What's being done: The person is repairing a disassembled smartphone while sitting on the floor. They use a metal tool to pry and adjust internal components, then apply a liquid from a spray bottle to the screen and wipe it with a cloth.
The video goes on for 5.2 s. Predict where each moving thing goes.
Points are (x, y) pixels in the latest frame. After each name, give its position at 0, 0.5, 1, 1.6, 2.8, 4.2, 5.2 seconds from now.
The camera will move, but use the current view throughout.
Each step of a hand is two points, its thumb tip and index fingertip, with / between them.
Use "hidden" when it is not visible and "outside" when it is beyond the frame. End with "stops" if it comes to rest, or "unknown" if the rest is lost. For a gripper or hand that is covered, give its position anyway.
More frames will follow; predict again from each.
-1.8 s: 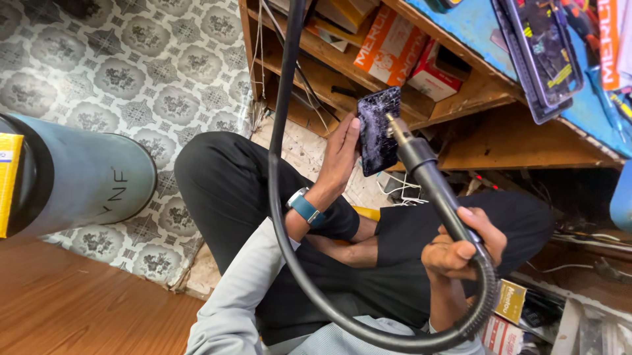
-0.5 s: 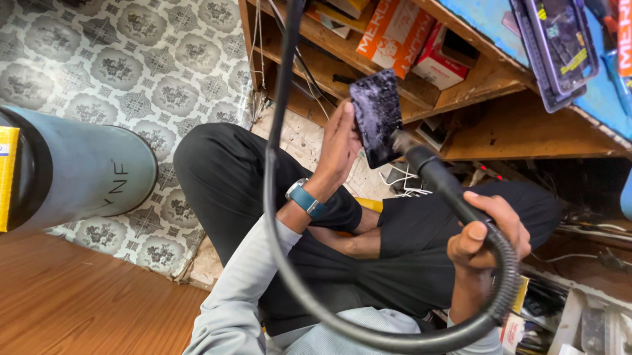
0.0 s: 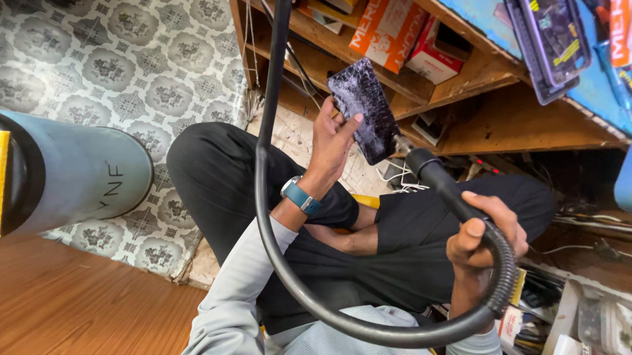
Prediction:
smartphone with cracked screen: (363, 110) (374, 131) (371, 146) (397, 135) (395, 131) (379, 122) (389, 121)
clear spray bottle: hidden hidden outside outside (424, 186) (419, 173) (399, 214)
left hand: (361, 116)/(352, 95) (367, 130)/(356, 126) (388, 148)/(373, 115) (395, 160)/(387, 104) (381, 150)/(392, 107) (398, 145)/(361, 96) (398, 152)/(364, 100)

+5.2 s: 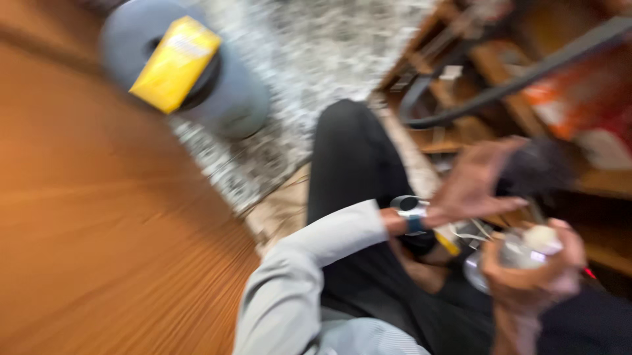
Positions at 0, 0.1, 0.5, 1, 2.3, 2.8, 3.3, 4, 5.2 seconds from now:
smartphone with cracked screen: (533, 170) (509, 171) (513, 167) (499, 165) (514, 174) (483, 180) (494, 179) (493, 175) (483, 170)
clear spray bottle: (513, 256) (504, 251) outside outside hidden hidden hidden hidden hidden
thin metal pry tool: hidden hidden hidden hidden hidden hidden (547, 240) (539, 235) (528, 230)
left hand: (521, 204)/(521, 137) (522, 204)/(509, 143) (528, 193)/(518, 135) (512, 190)/(508, 133) (515, 208)/(520, 142) (504, 194)/(490, 149) (492, 158)/(496, 149) (471, 137)/(499, 142) (466, 134)/(486, 140)
right hand: (503, 232)/(557, 226) (488, 237)/(540, 230) outside outside outside unknown

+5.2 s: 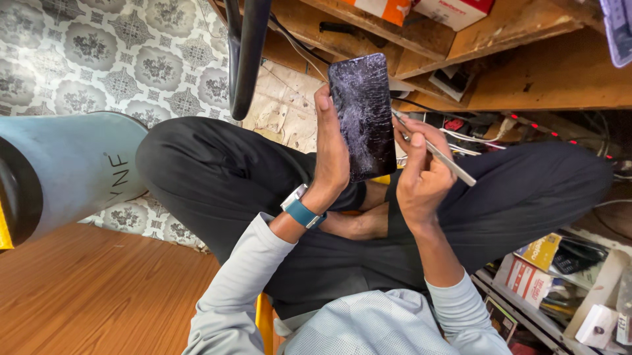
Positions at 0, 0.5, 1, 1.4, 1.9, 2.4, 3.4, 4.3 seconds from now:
smartphone with cracked screen: (362, 117) (357, 119) (358, 118) (359, 118) (349, 89) (363, 86) (373, 84) (339, 102)
thin metal pry tool: (436, 151) (437, 137) (429, 149) (445, 135) (453, 161) (438, 157) (437, 151) (369, 210)
left hand: (319, 98)/(350, 81) (322, 97)/(344, 88) (311, 96)/(342, 77) (312, 95)/(346, 74) (297, 84)/(318, 60) (330, 84)/(339, 53) (335, 86)/(348, 53) (292, 83)/(361, 66)
right hand: (417, 134)/(408, 123) (418, 124)/(403, 117) (410, 132)/(403, 117) (428, 124)/(413, 116) (437, 142)/(436, 122) (415, 140)/(422, 122) (404, 141)/(419, 118) (357, 191)/(366, 184)

